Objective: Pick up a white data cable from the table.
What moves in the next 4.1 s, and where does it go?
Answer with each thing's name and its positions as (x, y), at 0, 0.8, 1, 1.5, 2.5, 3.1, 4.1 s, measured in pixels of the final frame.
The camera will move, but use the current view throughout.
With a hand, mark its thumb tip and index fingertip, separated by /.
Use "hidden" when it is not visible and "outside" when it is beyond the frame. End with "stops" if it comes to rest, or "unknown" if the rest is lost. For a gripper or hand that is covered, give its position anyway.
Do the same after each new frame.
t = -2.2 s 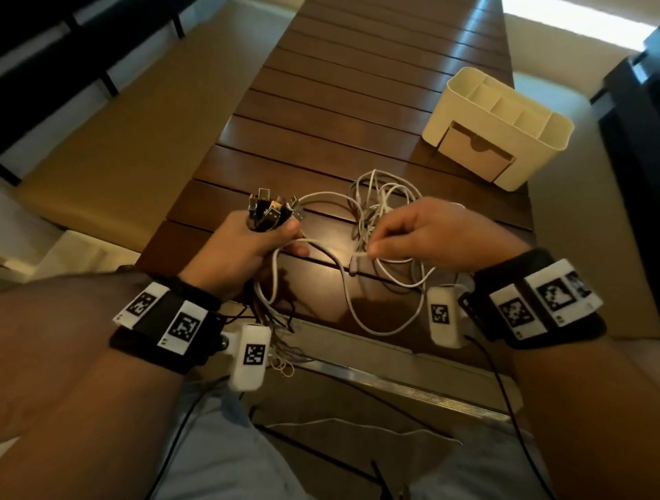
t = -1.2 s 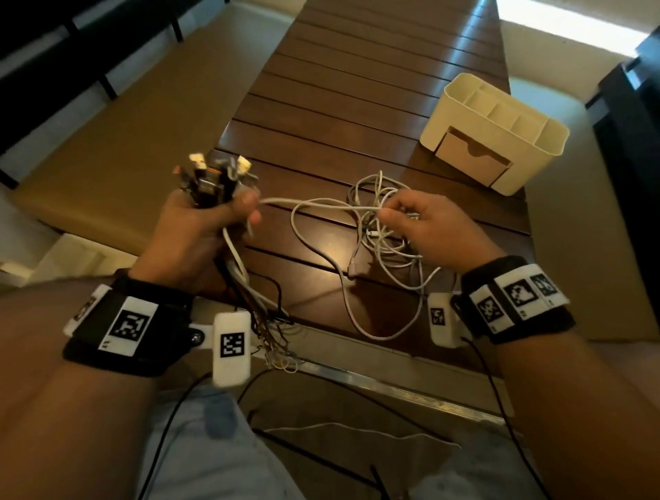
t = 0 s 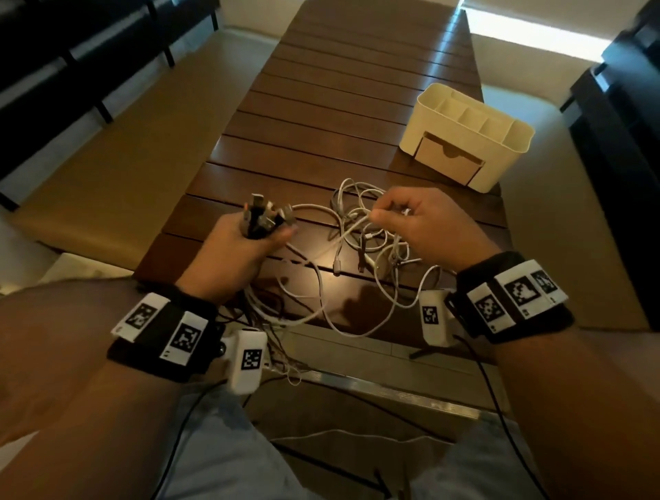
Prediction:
bundle of black and white data cables: (263, 221) (230, 193) (256, 200) (246, 209) (245, 208) (298, 216) (237, 186)
white data cable: (345, 225) (325, 218) (318, 209) (327, 214) (332, 220) (335, 219) (330, 176)
left hand: (288, 228)/(290, 232) (267, 200)/(267, 212) (290, 210)/(292, 222) (272, 217)/(277, 222) (268, 215)/(268, 221) (319, 225)/(319, 221) (267, 192)/(270, 204)
right hand: (371, 209)/(368, 218) (372, 191)/(363, 206) (337, 205)/(332, 189) (353, 204)/(345, 204) (368, 200)/(360, 200) (336, 212)/(330, 211) (370, 167)/(365, 161)

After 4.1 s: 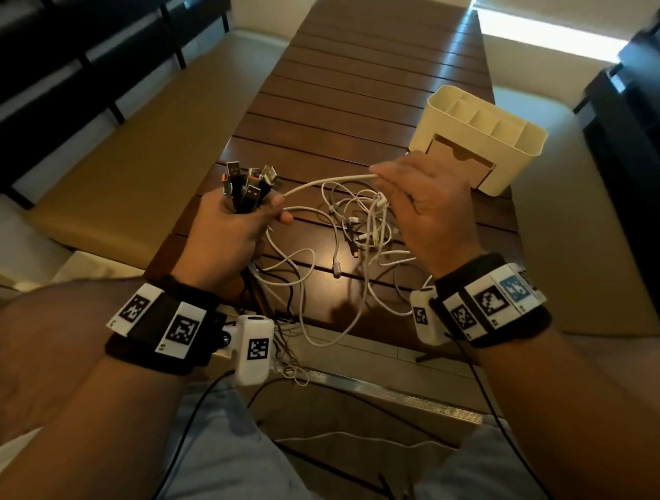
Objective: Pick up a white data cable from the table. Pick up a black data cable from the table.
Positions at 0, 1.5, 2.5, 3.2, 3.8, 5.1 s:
bundle of black and white data cables: (247, 189) (227, 206) (202, 209) (219, 215) (197, 215) (265, 229)
white data cable: (340, 179) (347, 294) (300, 336) (281, 352) (287, 360) hidden
grayish-white data cable: hidden (296, 237) (296, 237) (296, 237) (296, 237) (352, 295)
left hand: (276, 195)/(280, 206) (265, 233)/(266, 242) (236, 223)/(240, 229) (261, 221)/(264, 230) (241, 225)/(247, 237) (296, 228)/(299, 246)
right hand: (381, 171)/(376, 165) (352, 341)/(337, 334) (305, 349)/(304, 354) (297, 350)/(305, 339) (343, 336)/(344, 335) (366, 257)/(354, 260)

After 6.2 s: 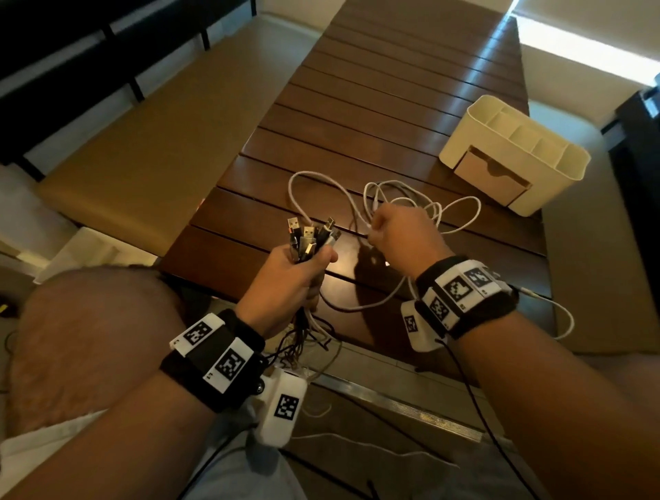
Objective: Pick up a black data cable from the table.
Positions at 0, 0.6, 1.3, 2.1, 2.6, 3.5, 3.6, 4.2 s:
bundle of black and white data cables: (309, 241) (328, 213) (345, 230) (320, 213) (232, 154) (298, 201) (291, 197) (304, 202)
grayish-white data cable: (363, 229) (409, 242) (392, 214) (381, 330) (371, 227) (386, 200) (382, 212) (370, 259)
left hand: (327, 247)/(333, 262) (357, 211)/(351, 232) (365, 236)/(374, 247) (349, 219)/(363, 220) (261, 147)/(269, 162) (326, 212)/(323, 225) (318, 205)/(317, 217) (331, 204)/(333, 217)
right hand: (371, 230)/(374, 228) (383, 247)/(375, 241) (373, 224)/(376, 213) (344, 269)/(342, 257) (387, 235)/(388, 245) (410, 209)/(403, 217) (403, 224)/(400, 230) (364, 259)/(361, 264)

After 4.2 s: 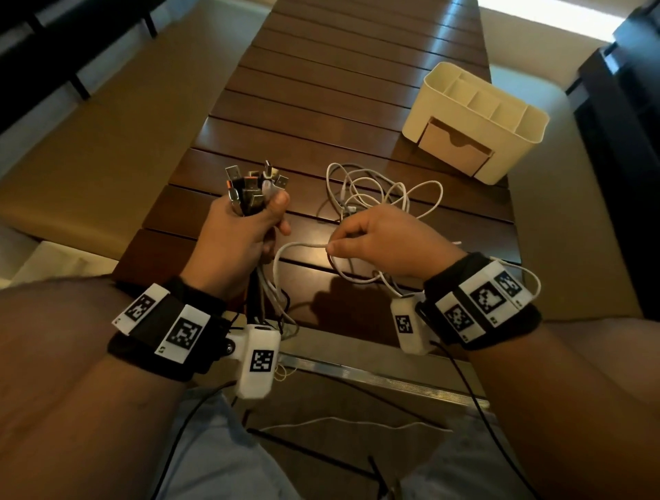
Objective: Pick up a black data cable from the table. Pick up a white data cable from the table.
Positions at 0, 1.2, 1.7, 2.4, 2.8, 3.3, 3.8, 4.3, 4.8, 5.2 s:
bundle of black and white data cables: (253, 192) (285, 215) (263, 223) (245, 222) (285, 209) (260, 209) (239, 184) (276, 191) (254, 190) (210, 173)
grayish-white data cable: (309, 245) (317, 229) (321, 219) (321, 204) (280, 284) (324, 225) (314, 185) (324, 196) (318, 196) (285, 165)
left hand: (282, 191)/(286, 204) (314, 232)/(318, 240) (298, 247)/(296, 256) (277, 254)/(278, 251) (309, 228)/(312, 229) (283, 230)/(288, 232) (279, 211)/(272, 211) (311, 207)/(302, 226) (295, 202)/(288, 219) (251, 181)/(260, 188)
right hand: (325, 245)/(324, 250) (326, 221)/(323, 227) (355, 202)/(350, 210) (374, 177)/(366, 180) (320, 212)/(319, 216) (365, 183)/(353, 180) (366, 173)/(356, 168) (348, 192)/(341, 188) (325, 222)/(319, 200) (372, 197)/(370, 200)

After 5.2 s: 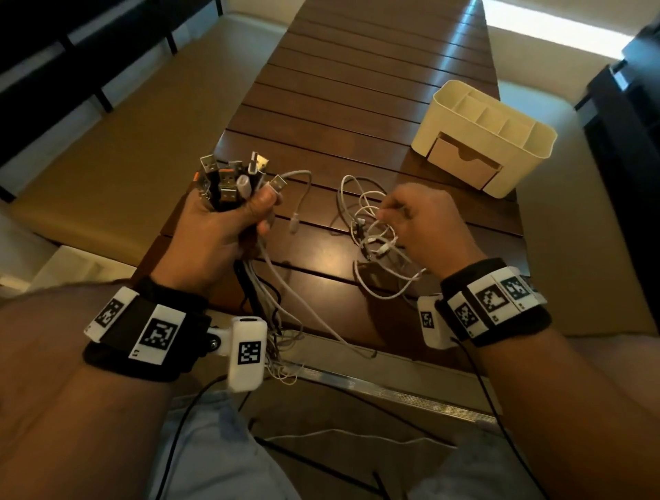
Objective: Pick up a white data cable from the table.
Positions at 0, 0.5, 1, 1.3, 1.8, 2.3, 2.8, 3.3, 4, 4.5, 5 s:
bundle of black and white data cables: (231, 185) (277, 214) (242, 192) (294, 212) (319, 247) (303, 233) (300, 233) (300, 233) (298, 233) (289, 227) (289, 226)
grayish-white data cable: (301, 177) (349, 287) (320, 378) hidden hidden hidden hidden hidden hidden hidden hidden
white data cable: (379, 253) (379, 253) (379, 253) (379, 253) (379, 253) (397, 224) (390, 219) (391, 233) (396, 235) (378, 258) (348, 224)
left hand: (269, 192)/(277, 199) (314, 227)/(316, 242) (278, 195)/(280, 220) (328, 214)/(331, 243) (346, 261)/(333, 278) (328, 240)/(308, 260) (327, 239)/(307, 259) (326, 239)/(306, 257) (326, 237)/(312, 256) (315, 232)/(311, 241) (315, 226)/(313, 245)
right hand: (382, 209)/(381, 212) (333, 242)/(324, 234) (347, 325)/(350, 328) (342, 231)/(336, 228) (351, 232)/(343, 232) (373, 274)/(379, 269) (416, 212)/(421, 229) (414, 246)/(420, 252) (426, 261)/(421, 261) (372, 262)/(374, 258) (345, 231)/(351, 229)

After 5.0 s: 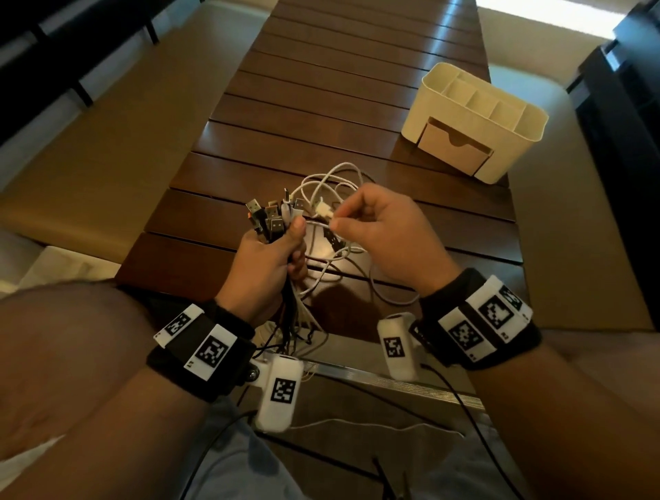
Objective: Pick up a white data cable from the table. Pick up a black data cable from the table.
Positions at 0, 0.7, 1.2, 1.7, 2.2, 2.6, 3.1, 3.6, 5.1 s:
bundle of black and white data cables: (274, 219) (272, 218) (275, 217) (238, 203) (271, 210) (241, 193) (225, 194) (271, 216) (280, 222)
white data cable: (330, 213) (320, 220) (310, 219) (305, 248) (330, 236) (319, 209) (314, 259) (318, 230) (302, 258)
left hand: (302, 218)/(301, 237) (299, 216)/(299, 233) (304, 219)/(306, 234) (262, 196)/(284, 211) (310, 222)/(300, 230) (287, 210)/(283, 208) (262, 198)/(254, 210) (301, 241)/(304, 240) (309, 226)/(311, 256)
right hand: (332, 221)/(338, 219) (320, 227)/(327, 224) (313, 235)/(309, 226) (315, 255)/(322, 267) (333, 228)/(330, 239) (337, 213)/(329, 226) (340, 259)/(344, 266) (334, 221)/(330, 230) (325, 255)/(323, 258)

